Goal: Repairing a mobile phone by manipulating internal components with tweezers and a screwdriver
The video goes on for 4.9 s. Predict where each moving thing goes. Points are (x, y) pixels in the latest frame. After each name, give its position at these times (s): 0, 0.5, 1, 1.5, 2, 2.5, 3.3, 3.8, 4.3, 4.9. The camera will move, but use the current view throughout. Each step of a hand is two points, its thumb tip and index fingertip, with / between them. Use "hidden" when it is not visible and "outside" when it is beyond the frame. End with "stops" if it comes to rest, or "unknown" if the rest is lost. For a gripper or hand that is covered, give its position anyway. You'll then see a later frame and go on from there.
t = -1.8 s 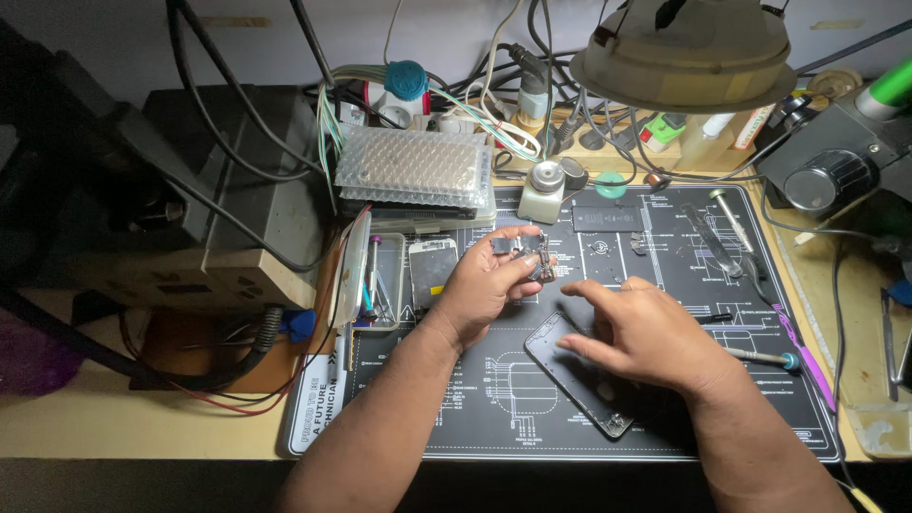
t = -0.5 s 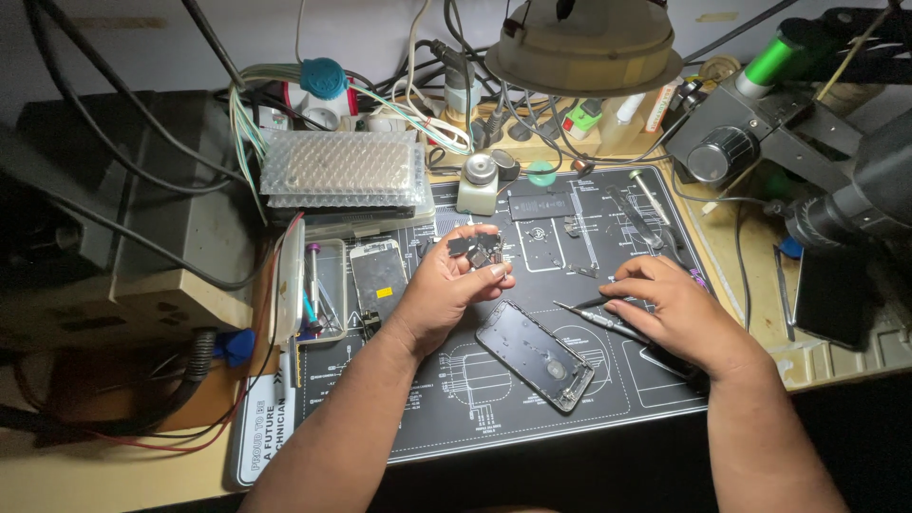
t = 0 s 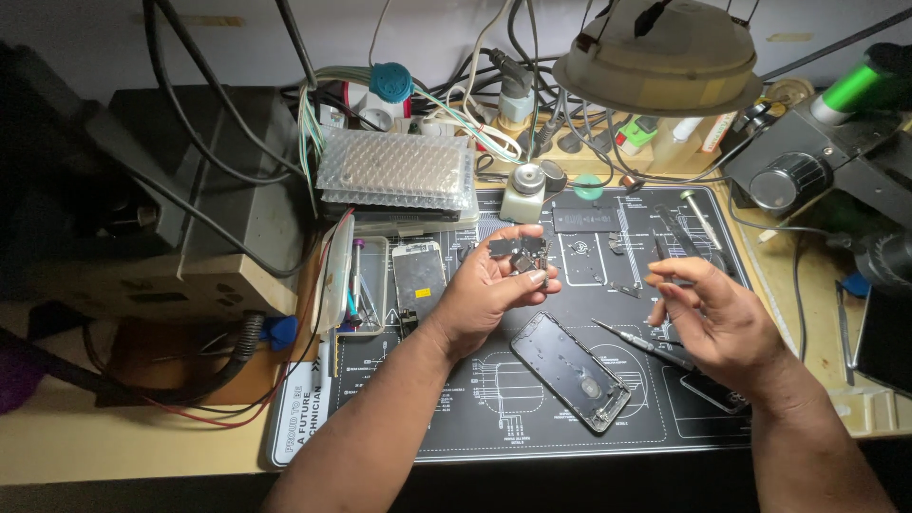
black phone flex cable assembly: (520, 254) (503, 233) (506, 234) (503, 236) (507, 234) (507, 237) stops
dark metal tweezers: (664, 278) (637, 228) (624, 248) (625, 239) (610, 234) (611, 242) (608, 245) stops
left hand: (542, 275)/(541, 235) (531, 249)/(523, 217) (533, 254)/(523, 225) (530, 248)/(527, 239) (535, 246)/(526, 223) (540, 252)/(534, 231) (540, 262)/(536, 247) stops
right hand: (665, 296)/(653, 272) (610, 250)/(599, 242) (650, 237)/(602, 240) (631, 252)/(600, 237) (595, 242)/(594, 235) (589, 251)/(584, 246) (584, 256)/(579, 252) stops

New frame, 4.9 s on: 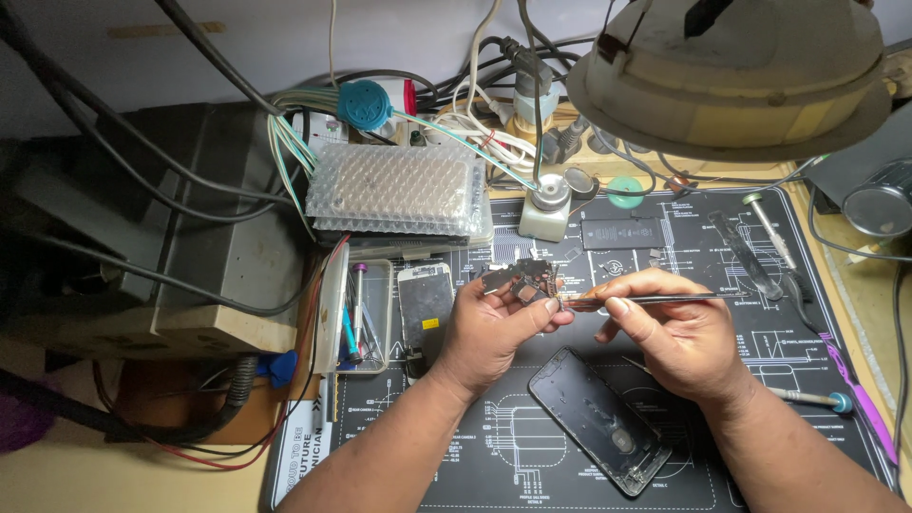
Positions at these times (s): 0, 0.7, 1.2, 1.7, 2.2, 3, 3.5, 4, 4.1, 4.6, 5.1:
black phone flex cable assembly: (523, 279) (523, 284) (519, 279) (520, 278) (519, 280) (534, 284) (534, 284) (540, 301) stops
dark metal tweezers: (641, 299) (642, 297) (642, 300) (645, 304) (644, 303) (644, 297) (651, 297) (655, 312) (655, 311) stops
left hand: (556, 308)/(555, 288) (560, 307)/(559, 288) (555, 303)/(554, 285) (559, 304)/(557, 285) (558, 307)/(557, 287) (568, 316)/(568, 293) (554, 307)/(568, 273) (546, 288)/(565, 308) (552, 294)/(572, 313) (550, 297)/(566, 311) (551, 290)/(567, 304)
right hand: (611, 302)/(604, 299) (608, 300)/(599, 294) (608, 305)/(600, 300) (604, 309)/(598, 308) (612, 306)/(607, 308) (623, 300)/(617, 301) (625, 303)/(613, 290) (605, 320)/(604, 305) (606, 319)/(603, 304) (615, 312)/(610, 299) (612, 306)/(609, 296)

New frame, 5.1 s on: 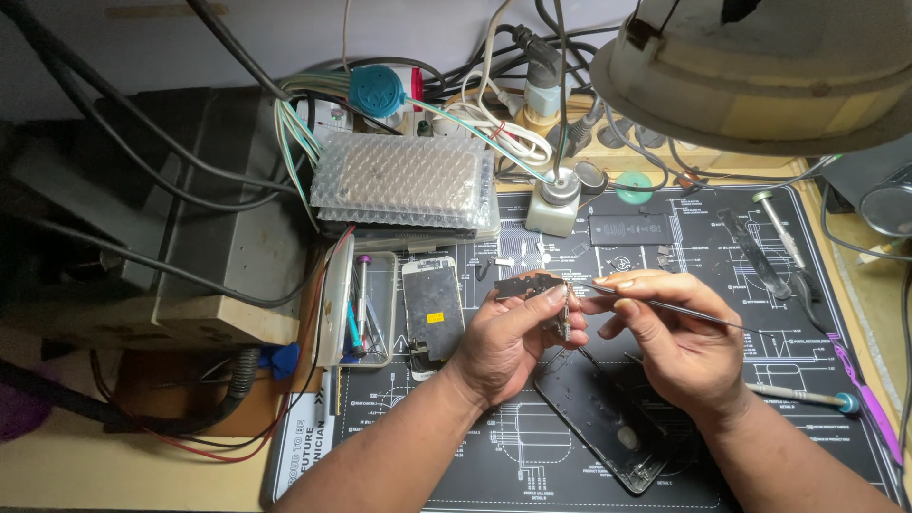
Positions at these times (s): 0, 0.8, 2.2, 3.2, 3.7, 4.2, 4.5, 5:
black phone flex cable assembly: (544, 295) (546, 298) (566, 305) (586, 309) (582, 300) (582, 303) (573, 281) (578, 287)
dark metal tweezers: (664, 305) (661, 316) (654, 325) (655, 324) (663, 323) (669, 300) (684, 324) (667, 328)
left hand: (561, 286)/(578, 301) (562, 294)/(575, 303) (590, 311)/(587, 290) (583, 301)/(586, 296) (558, 285)/(578, 269) (591, 316)/(588, 283) (578, 300)/(564, 274) (550, 289)/(567, 287)
right hand: (625, 304)/(622, 294) (625, 322)/(617, 310) (589, 331)/(602, 313) (600, 306)/(600, 311) (603, 297)/(597, 300) (617, 305)/(617, 262) (664, 331)/(667, 284) (627, 325)/(620, 309)

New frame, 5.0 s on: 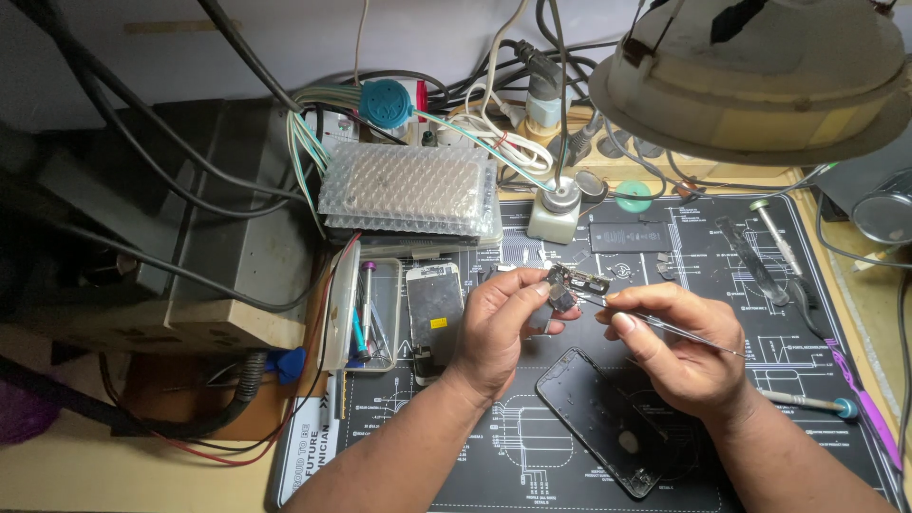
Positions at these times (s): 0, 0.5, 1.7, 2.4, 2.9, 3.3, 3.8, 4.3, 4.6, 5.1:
black phone flex cable assembly: (573, 285) (571, 300) (560, 306) (566, 330) (584, 329) (594, 411) (565, 383) (561, 387) (568, 386) (570, 389)
dark metal tweezers: (657, 322) (667, 331) (706, 297) (742, 305) (743, 325) stops
left hand: (545, 287)/(563, 285) (555, 284)/(557, 302) (576, 303)/(566, 294) (580, 320)/(574, 308) (582, 333)/(574, 297) (567, 299)/(571, 295) (541, 331)/(545, 335) (531, 354)/(539, 350) (537, 364)/(543, 353) (535, 367)/(550, 346)
right hand: (619, 321)/(613, 305) (615, 323)/(615, 306) (681, 294)/(672, 283) (722, 353)/(741, 324) (605, 348)/(600, 326) (597, 387)/(588, 355) (575, 366)/(577, 354) (574, 363)/(575, 360) (590, 362)/(580, 355) (581, 360)/(574, 353)

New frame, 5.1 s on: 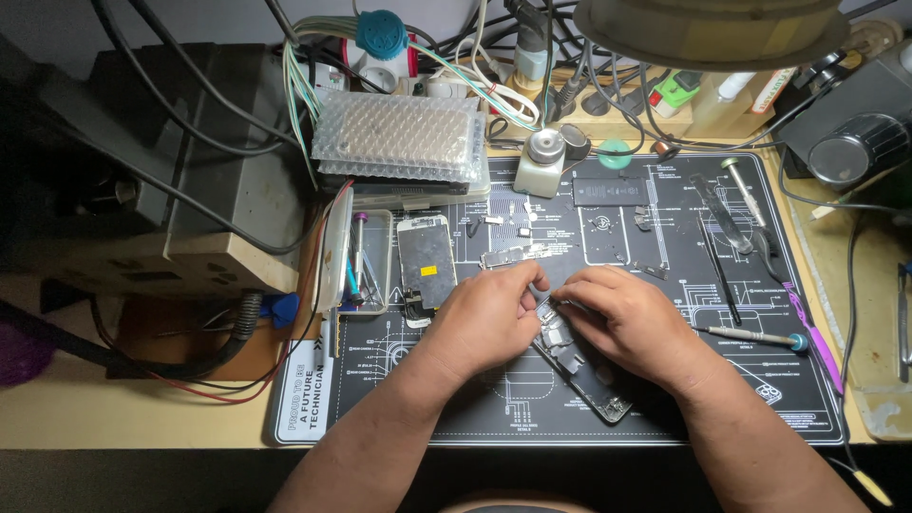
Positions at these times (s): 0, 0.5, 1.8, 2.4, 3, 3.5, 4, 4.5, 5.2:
black phone flex cable assembly: (557, 335) (557, 334) (554, 334) (552, 328) (558, 327) (555, 336) (552, 337) (539, 338) (537, 332)
open phone back housing: (586, 362) (586, 362) (586, 362) (586, 362) (586, 363) (574, 376) (531, 381) stops
left hand: (525, 314)/(539, 295) (530, 323)/(539, 292) (524, 328)/(543, 288) (523, 322)/(541, 287) (539, 319)/(542, 305) (543, 319)/(566, 298) (550, 325)/(573, 303) (532, 307)/(540, 302) (521, 311)/(532, 303)
right hand: (567, 309)/(561, 302) (564, 305)/(566, 301) (559, 307)/(557, 300) (569, 318)/(565, 313) (585, 312)/(579, 300) (585, 369)/(605, 370) (548, 416)/(558, 408) (568, 334)/(565, 318) (565, 330)/(567, 326)

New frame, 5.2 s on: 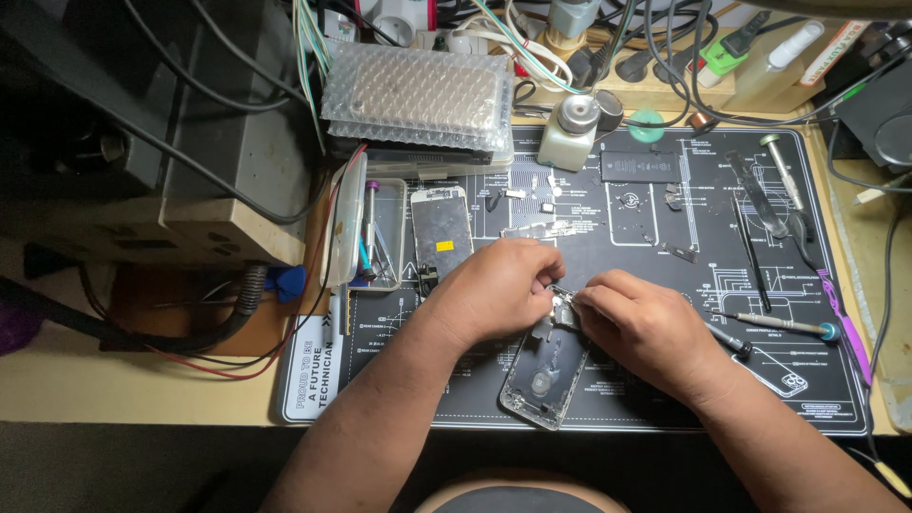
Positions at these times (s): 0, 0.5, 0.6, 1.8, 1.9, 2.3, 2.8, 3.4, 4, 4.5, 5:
left hand: (543, 290)/(554, 282) (551, 289)/(551, 291) (551, 287)/(553, 289) (548, 351)/(549, 317) (541, 362)/(545, 320) (555, 333)/(558, 330) (547, 338)/(552, 334) (558, 295)/(547, 301) (559, 295)/(542, 300) (560, 292)/(541, 294) (557, 292)/(551, 294)
right hand: (587, 311)/(591, 307) (582, 306)/(586, 300) (585, 306)/(584, 301) (586, 312)/(583, 303) (587, 311)/(583, 303) (586, 309)/(570, 300) (594, 315)/(577, 298) (595, 311)/(581, 298) (593, 315)/(582, 306) (593, 315)/(580, 306) (576, 297)/(586, 300)

